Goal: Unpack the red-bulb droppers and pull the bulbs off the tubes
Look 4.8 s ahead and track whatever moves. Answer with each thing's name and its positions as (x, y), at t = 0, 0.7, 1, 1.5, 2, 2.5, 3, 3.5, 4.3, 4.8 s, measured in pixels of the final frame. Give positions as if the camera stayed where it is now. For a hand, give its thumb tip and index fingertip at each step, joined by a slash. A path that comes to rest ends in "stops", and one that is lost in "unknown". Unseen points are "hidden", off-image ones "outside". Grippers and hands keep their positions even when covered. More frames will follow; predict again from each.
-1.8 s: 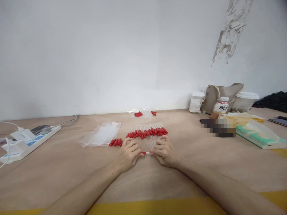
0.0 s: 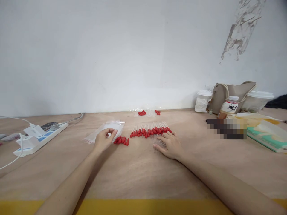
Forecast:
red rubber dropper bulb: (131, 136) (131, 134) (134, 138) (142, 147) (146, 150) (145, 152) (120, 127) (114, 129) (117, 138) (118, 141)
clear glass dropper tube: (133, 129) (133, 127) (131, 116) (152, 146) (153, 150) (153, 151) (169, 133) (164, 141) (163, 144) (163, 146)
left hand: (117, 131)/(116, 133) (134, 132)/(131, 131) (129, 125)/(128, 126) (144, 149)/(144, 147) (146, 152)/(144, 151) (144, 152)/(143, 155) (119, 131)/(121, 128) (116, 131)/(113, 127) (120, 135)/(118, 134) (121, 133)/(119, 133)
right hand: (156, 145)/(157, 139) (168, 133)/(166, 135) (168, 133)/(166, 131) (155, 149)/(153, 143) (156, 150)/(156, 152) (156, 151)/(157, 153) (172, 133)/(174, 138) (168, 139)/(166, 136) (165, 139)/(164, 138) (164, 139)/(163, 137)

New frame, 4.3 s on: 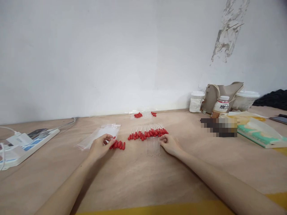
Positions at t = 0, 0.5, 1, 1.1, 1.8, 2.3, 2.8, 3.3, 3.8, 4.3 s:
red rubber dropper bulb: (130, 138) (130, 138) (130, 138) (130, 139) (144, 150) (145, 154) (145, 156) (128, 138) (110, 134) (117, 141)
clear glass dropper tube: hidden (132, 131) (139, 137) (141, 138) (153, 148) (151, 154) (151, 155) (160, 135) (161, 140) (161, 147)
left hand: (116, 139)/(114, 138) (116, 137)/(115, 138) (136, 134)/(132, 137) (136, 134)/(133, 137) (143, 152)/(141, 153) (146, 155)/(145, 154) (144, 155)/(142, 159) (125, 142)/(128, 138) (110, 136)/(108, 130) (120, 141)/(120, 139)
right hand: (161, 141)/(161, 140) (160, 141)/(160, 139) (160, 141)/(160, 139) (161, 140)/(160, 139) (155, 150)/(154, 141) (153, 154)/(151, 154) (154, 155)/(153, 156) (163, 137)/(160, 136) (165, 140)/(162, 141) (161, 143)/(159, 142)

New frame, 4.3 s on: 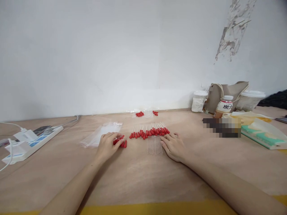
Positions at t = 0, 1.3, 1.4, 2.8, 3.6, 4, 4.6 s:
red rubber dropper bulb: (119, 139) hidden hidden (113, 144) (113, 144) (113, 144) hidden
red rubber dropper bulb: (131, 136) (130, 136) (130, 136) (144, 153) (116, 133) (108, 137) (114, 136)
clear glass dropper tube: (133, 130) (133, 129) (133, 129) (150, 152) (160, 134) (165, 138) (165, 146)
left hand: (122, 139)/(122, 137) (132, 133)/(130, 133) (131, 133)/(129, 133) (144, 154)/(143, 153) (114, 136)/(116, 132) (109, 137)/(106, 135) (114, 136)/(112, 137)
right hand: (163, 142)/(161, 141) (163, 140)/(163, 145) (163, 140)/(163, 144) (153, 152)/(152, 153) (164, 136)/(161, 135) (167, 137)/(164, 138) (166, 140)/(163, 140)

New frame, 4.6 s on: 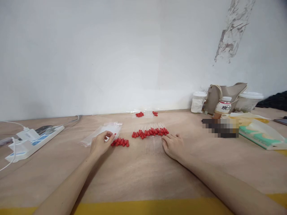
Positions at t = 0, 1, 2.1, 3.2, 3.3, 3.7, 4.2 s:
red rubber dropper bulb: (114, 136) (111, 141) stops
red rubber dropper bulb: (133, 135) (133, 135) (137, 149) (143, 155) (143, 155) (131, 152) (110, 133)
clear glass dropper tube: hidden (135, 128) (149, 148) (149, 154) (149, 154) (156, 146) (158, 137)
left hand: (115, 135)/(113, 137) (111, 134)/(110, 135) (136, 150)/(134, 150) (141, 156)/(142, 158) (140, 156)/(142, 158) (131, 153)/(134, 153) (110, 135)/(109, 130)
right hand: (165, 140)/(162, 140) (166, 137)/(164, 136) (157, 146)/(155, 138) (153, 153)/(153, 156) (153, 154)/(153, 157) (158, 147)/(158, 150) (160, 137)/(158, 137)

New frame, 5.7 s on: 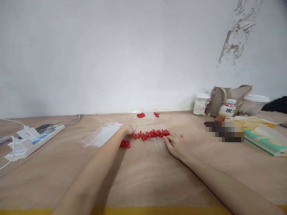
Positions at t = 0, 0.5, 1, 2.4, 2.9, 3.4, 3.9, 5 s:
red rubber dropper bulb: (133, 136) (136, 152) (140, 155) (110, 138) (109, 142) stops
clear glass dropper tube: (135, 128) (148, 153) (148, 155) (148, 143) hidden hidden hidden hidden
red rubber dropper bulb: hidden (136, 137) (136, 137) (136, 137) (136, 137) (136, 137) (137, 137) (140, 153)
clear glass dropper tube: hidden hidden hidden hidden hidden (137, 131) (138, 130) (146, 153)
left hand: (137, 126)/(136, 125) (139, 153)/(137, 151) (143, 157)/(140, 155) (111, 138)/(110, 138) (110, 135)/(110, 136) (129, 140)/(129, 139) (141, 133)/(135, 136) (141, 156)/(142, 151)
right hand: (166, 138)/(167, 144) (157, 152)/(157, 144) (152, 154)/(151, 157) (148, 145)/(148, 148) (140, 155)/(146, 150) (141, 158)/(146, 145) (162, 141)/(162, 142) (150, 154)/(146, 152)

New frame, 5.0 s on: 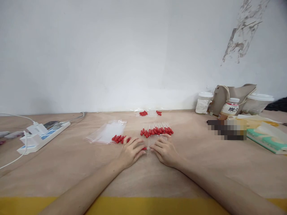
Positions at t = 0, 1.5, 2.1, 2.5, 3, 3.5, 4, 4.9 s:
red rubber dropper bulb: (144, 149) (122, 131) (116, 137) stops
clear glass dropper tube: (150, 148) (158, 137) (157, 143) hidden hidden hidden hidden hidden
glass dropper with red bulb: (142, 131) (142, 131) (142, 131) (142, 131) (142, 131) (143, 130) (148, 137) (150, 150)
left hand: (145, 151)/(145, 147) (120, 134)/(124, 131) (116, 133)/(117, 135) (146, 156)/(143, 152) (154, 151)/(151, 149) (152, 130)/(148, 134) (140, 139)/(140, 140) (147, 152)/(149, 148)
right hand: (153, 149)/(150, 148) (162, 139)/(158, 138) (154, 145)/(155, 141) (151, 149)/(154, 141) (167, 133)/(167, 135) (168, 135)/(167, 136) (164, 139)/(165, 128) (154, 151)/(150, 150)

